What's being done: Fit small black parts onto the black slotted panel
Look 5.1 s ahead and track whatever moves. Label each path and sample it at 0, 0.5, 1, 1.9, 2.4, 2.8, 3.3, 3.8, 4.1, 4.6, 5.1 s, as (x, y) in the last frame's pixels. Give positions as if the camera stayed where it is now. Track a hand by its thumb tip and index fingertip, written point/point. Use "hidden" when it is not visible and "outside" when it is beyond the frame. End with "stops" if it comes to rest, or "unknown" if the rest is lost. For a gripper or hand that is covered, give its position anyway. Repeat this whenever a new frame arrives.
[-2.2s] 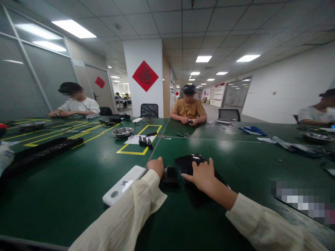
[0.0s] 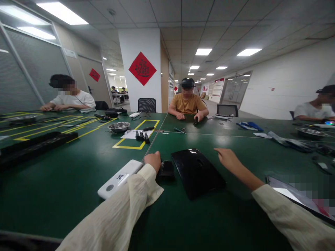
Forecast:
small black plastic part: (166, 170) (166, 170) (166, 170) (177, 159) (203, 149) (204, 150) (201, 151) stops
left hand: (155, 156)/(156, 157) (156, 157)/(156, 158) (156, 157)/(156, 158) (156, 157)/(156, 157) (156, 157)/(156, 157) (156, 157)/(156, 157) (156, 157)/(156, 157) (156, 156)/(156, 157) (172, 151)/(170, 153) (185, 159)/(186, 168) (184, 157)/(184, 166)
right hand: (220, 153)/(214, 149) (212, 158)/(206, 154) (195, 166)/(189, 158) (182, 159)/(175, 147) (206, 145)/(201, 143) (201, 147)/(200, 143) (201, 143)/(200, 146) (210, 155)/(213, 160) (209, 142)/(208, 146) (188, 157)/(187, 158) (186, 158)/(185, 154)

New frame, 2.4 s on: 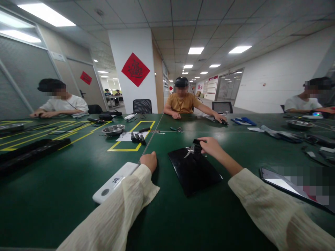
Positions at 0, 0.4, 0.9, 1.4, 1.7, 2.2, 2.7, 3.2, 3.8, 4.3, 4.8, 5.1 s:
glossy black slotted panel: (194, 171) (194, 171) (194, 171) (194, 171) (194, 171) (194, 171) (194, 171) (191, 171) (192, 154) (188, 160) (184, 162) (183, 162)
small black plastic part: (197, 146) (197, 147) (193, 148) (193, 148) (193, 148) (193, 148) (193, 148) (190, 149) (202, 150) (200, 156) (198, 162) (196, 163)
left hand: (152, 158)/(153, 158) (152, 158)/(153, 158) (152, 158)/(153, 158) (152, 157)/(153, 158) (167, 151)/(166, 153) (180, 158)/(181, 166) (179, 156)/(180, 165) (168, 150)/(171, 160) (175, 153)/(176, 161) (177, 156)/(177, 161) stops
right hand: (201, 143)/(196, 141) (196, 145)/(195, 141) (196, 141)/(195, 144) (205, 152)/(209, 157) (204, 139)/(202, 143) (183, 155)/(182, 157) (181, 156)/(180, 153) (192, 149)/(190, 144) (205, 146)/(201, 144) (197, 155)/(193, 154) stops

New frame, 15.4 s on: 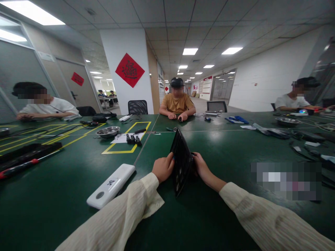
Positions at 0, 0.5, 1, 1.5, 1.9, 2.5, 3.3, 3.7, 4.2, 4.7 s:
left hand: (173, 159)/(173, 156) (174, 159)/(173, 161) (174, 158)/(173, 158) (174, 159)/(173, 160) (174, 159)/(173, 163) (173, 161)/(172, 157) (174, 160)/(173, 164) (174, 158)/(172, 158) (174, 159)/(172, 159) (175, 158)/(172, 165)

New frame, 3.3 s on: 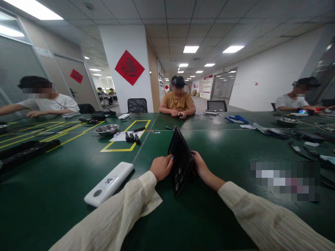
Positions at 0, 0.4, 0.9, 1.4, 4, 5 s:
glossy black slotted panel: (181, 160) (180, 160) (181, 160) (181, 160) (166, 157) (169, 159)
small black plastic part: hidden hidden hidden hidden (180, 144) (170, 147)
left hand: (173, 158)/(172, 162) (172, 157)/(171, 156) (173, 157)/(171, 158) (173, 157)/(171, 164) (147, 159)/(147, 156) (147, 147)/(148, 146)
right hand: (191, 154)/(188, 153) (190, 154)/(188, 153) (191, 154)/(188, 153) (191, 154)/(188, 153) (175, 148)/(179, 137) (149, 186)/(151, 175)

